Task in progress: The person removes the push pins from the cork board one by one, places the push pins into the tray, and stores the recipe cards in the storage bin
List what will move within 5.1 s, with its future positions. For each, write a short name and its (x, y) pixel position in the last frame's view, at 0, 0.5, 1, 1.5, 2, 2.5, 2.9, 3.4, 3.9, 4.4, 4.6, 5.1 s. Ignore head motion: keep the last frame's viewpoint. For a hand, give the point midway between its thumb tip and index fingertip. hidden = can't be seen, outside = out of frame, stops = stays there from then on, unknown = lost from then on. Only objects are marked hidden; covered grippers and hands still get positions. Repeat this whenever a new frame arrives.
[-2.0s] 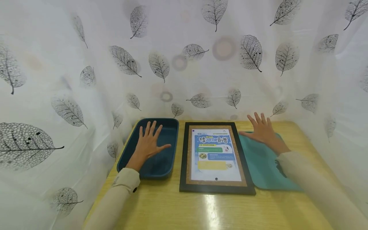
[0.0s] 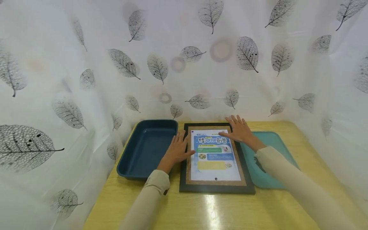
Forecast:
left hand: (192, 143) (195, 144) (196, 146) (197, 147) stops
right hand: (223, 126) (222, 126) (220, 127) (217, 129) (215, 130) (212, 132) (209, 132) (206, 133) (204, 133) (202, 132) (202, 132) (199, 133)

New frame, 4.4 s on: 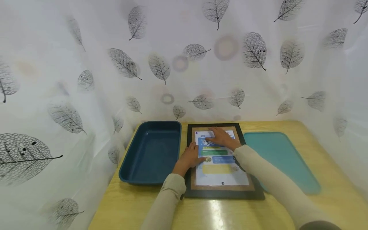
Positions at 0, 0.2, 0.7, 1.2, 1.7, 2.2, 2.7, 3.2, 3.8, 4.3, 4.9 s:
right hand: (207, 133) (206, 134) (203, 134) (200, 133) (197, 133) stops

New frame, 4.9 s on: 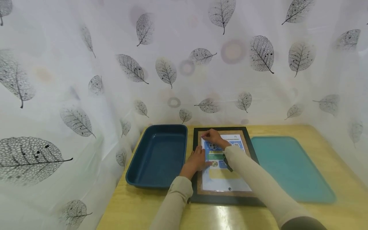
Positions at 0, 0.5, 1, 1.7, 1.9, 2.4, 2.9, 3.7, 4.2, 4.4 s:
red push pin: (202, 137) (203, 137) (206, 135) (213, 131) (217, 131) (227, 132) (235, 132) (249, 136) (252, 139) (253, 139)
right hand: (202, 138) (204, 137) (206, 136) (214, 133) (218, 133) (227, 133) (235, 134) (249, 137) (254, 139) (255, 141)

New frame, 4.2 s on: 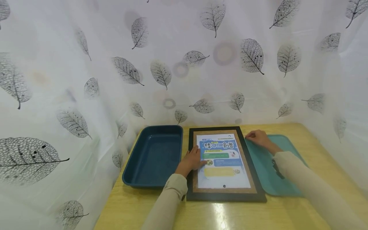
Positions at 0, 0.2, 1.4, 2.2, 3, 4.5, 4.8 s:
right hand: (247, 138) (248, 140) (243, 136) (231, 136) (230, 137) stops

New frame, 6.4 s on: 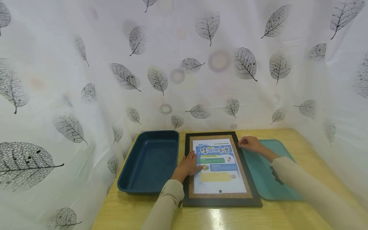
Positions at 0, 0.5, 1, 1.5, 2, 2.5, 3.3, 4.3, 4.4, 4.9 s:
white push pin: (239, 144) (242, 148) (243, 149) hidden hidden hidden hidden (244, 151) stops
right hand: (239, 146) (244, 150) (244, 151) (245, 150) (242, 151) (236, 154) (230, 160) (224, 172) (224, 173) (222, 178)

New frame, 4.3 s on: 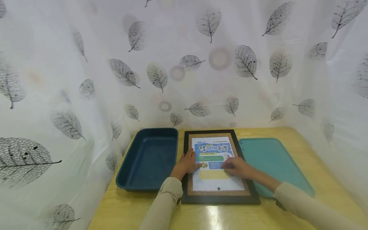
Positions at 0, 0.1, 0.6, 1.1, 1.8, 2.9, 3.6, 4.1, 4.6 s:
right hand: (223, 170) (223, 171) (221, 176) (219, 184) (218, 190) (219, 190) stops

